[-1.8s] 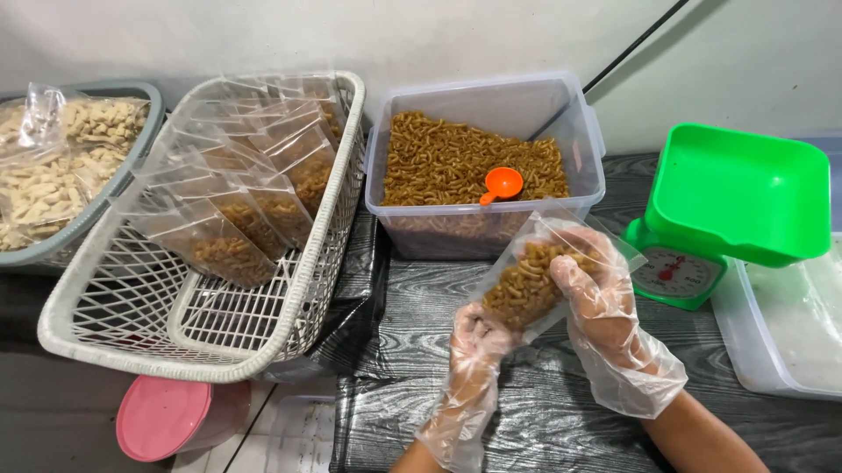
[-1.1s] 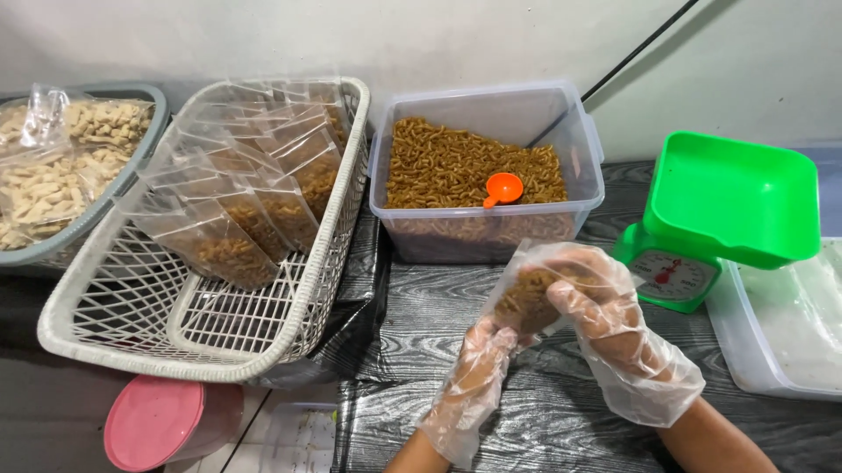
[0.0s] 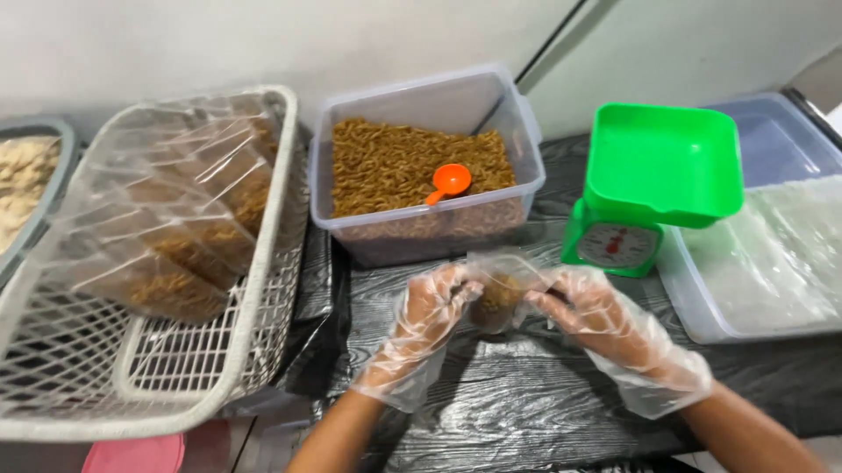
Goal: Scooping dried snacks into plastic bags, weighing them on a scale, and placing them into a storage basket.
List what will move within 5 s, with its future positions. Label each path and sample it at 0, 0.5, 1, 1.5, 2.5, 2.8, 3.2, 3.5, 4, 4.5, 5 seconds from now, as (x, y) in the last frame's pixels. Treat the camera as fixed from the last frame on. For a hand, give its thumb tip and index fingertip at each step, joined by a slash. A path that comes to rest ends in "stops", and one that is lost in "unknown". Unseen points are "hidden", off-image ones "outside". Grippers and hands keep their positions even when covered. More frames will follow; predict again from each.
clear bag filled with brown snacks: (501, 292) (696, 120) (685, 128) (681, 131) (683, 135) (682, 135) (682, 134) (691, 123) (538, 256) (458, 317) (464, 316)
left hand: (481, 283)/(483, 276) (641, 100)/(649, 110) (647, 114)/(649, 110) (633, 122)/(635, 93) (643, 119)/(646, 94) (637, 120)/(643, 95) (636, 116)/(648, 100) (649, 110)/(661, 111) (497, 254)/(501, 249) (439, 320)/(438, 300) (443, 319)/(442, 308)
right hand: (539, 300)/(533, 285) (757, 108)/(755, 116) (731, 122)/(732, 114) (723, 126)/(726, 109) (740, 125)/(738, 115) (733, 126)/(731, 119) (733, 127)/(731, 121) (739, 112)/(738, 120) (580, 247)/(572, 235) (493, 305)/(474, 290) (490, 303)/(487, 300)

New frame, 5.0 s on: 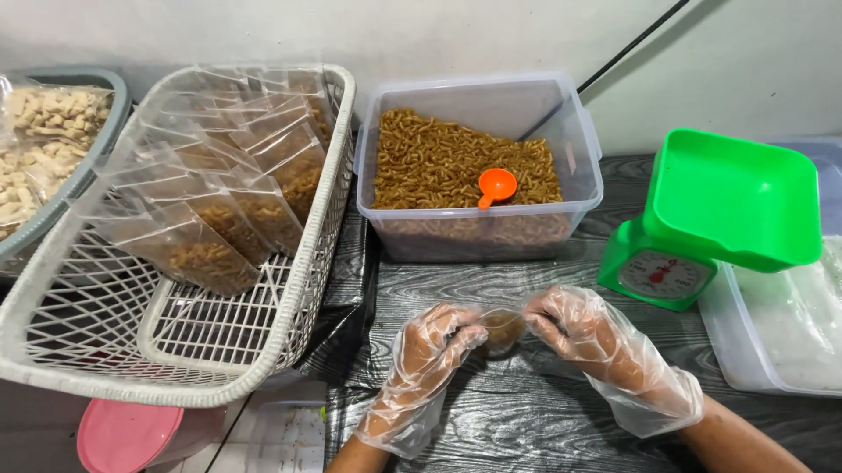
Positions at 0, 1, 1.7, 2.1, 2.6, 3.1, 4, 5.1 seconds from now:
right hand: (531, 318)/(528, 314) (529, 322)/(527, 315) (539, 319)/(536, 310) (537, 315)/(535, 315) (527, 315)/(528, 317) (527, 306)/(524, 315) (521, 312)/(521, 320) (511, 320)/(517, 327)

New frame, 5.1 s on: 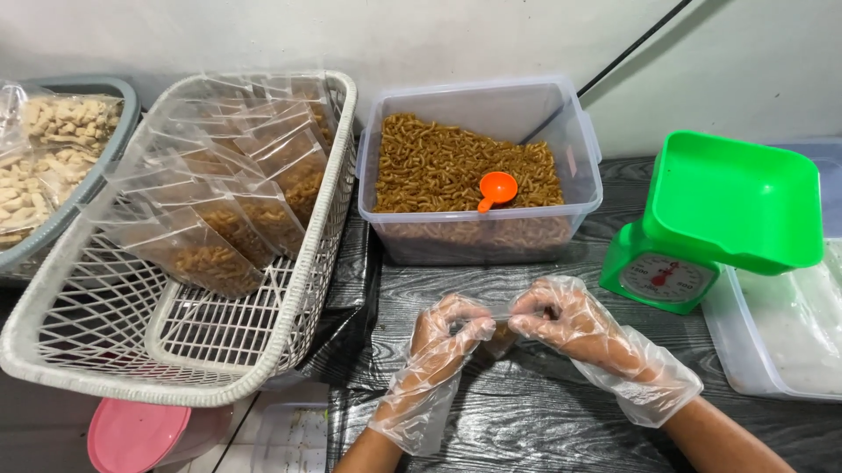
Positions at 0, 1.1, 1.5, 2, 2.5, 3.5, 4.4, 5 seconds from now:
clear bag filled with brown snacks: (501, 334) (502, 331) (501, 332) (502, 336) (500, 337) (480, 334) (235, 242) (244, 253)
left hand: (492, 320)/(490, 321) (487, 324)/(488, 313) (490, 322)/(486, 321) (492, 318)/(485, 320) (494, 320)/(487, 323) (438, 328)/(441, 323) (190, 229)/(188, 228) (202, 247)/(190, 237)
right hand: (511, 322)/(517, 328) (525, 312)/(520, 311) (520, 309)/(518, 311) (510, 318)/(510, 318) (511, 322)/(514, 324) (512, 312)/(505, 306) (236, 202)/(229, 198) (305, 237)/(296, 227)

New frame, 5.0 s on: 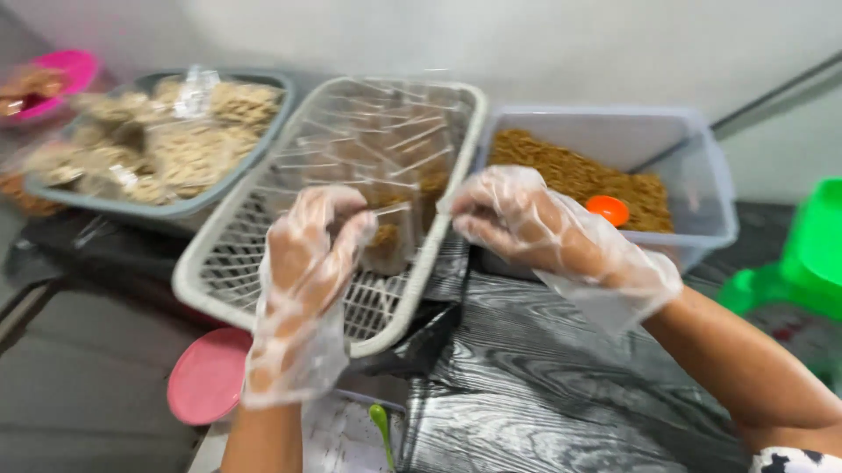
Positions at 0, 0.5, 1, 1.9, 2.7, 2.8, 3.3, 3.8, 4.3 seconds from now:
stack of empty clear bags: hidden hidden hidden hidden outside outside outside outside (780, 312)
left hand: (372, 214)/(364, 204) (601, 360)/(602, 356) (613, 365)/(617, 369) (608, 364)/(613, 367) stops
right hand: (457, 220)/(448, 210) (707, 370)/(705, 359) outside outside outside outside outside outside (816, 347)/(798, 326)

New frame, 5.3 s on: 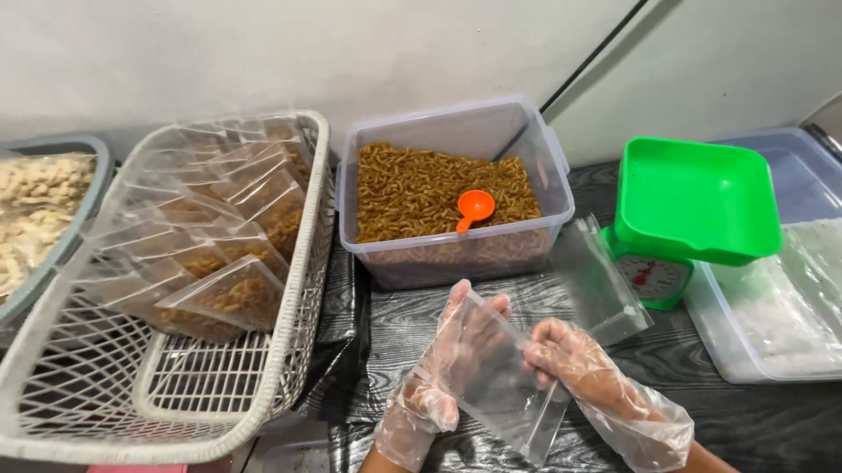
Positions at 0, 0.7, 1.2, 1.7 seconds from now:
single empty clear zip bag: (503, 376) (462, 363) (467, 371) (464, 336)
left hand: (443, 424)/(463, 286) (491, 414)/(456, 296) (474, 433)/(472, 307) (381, 408)/(422, 328)
right hand: (525, 350)/(536, 351) (494, 375)/(472, 346) (510, 376)/(471, 359) (512, 290)/(515, 295)

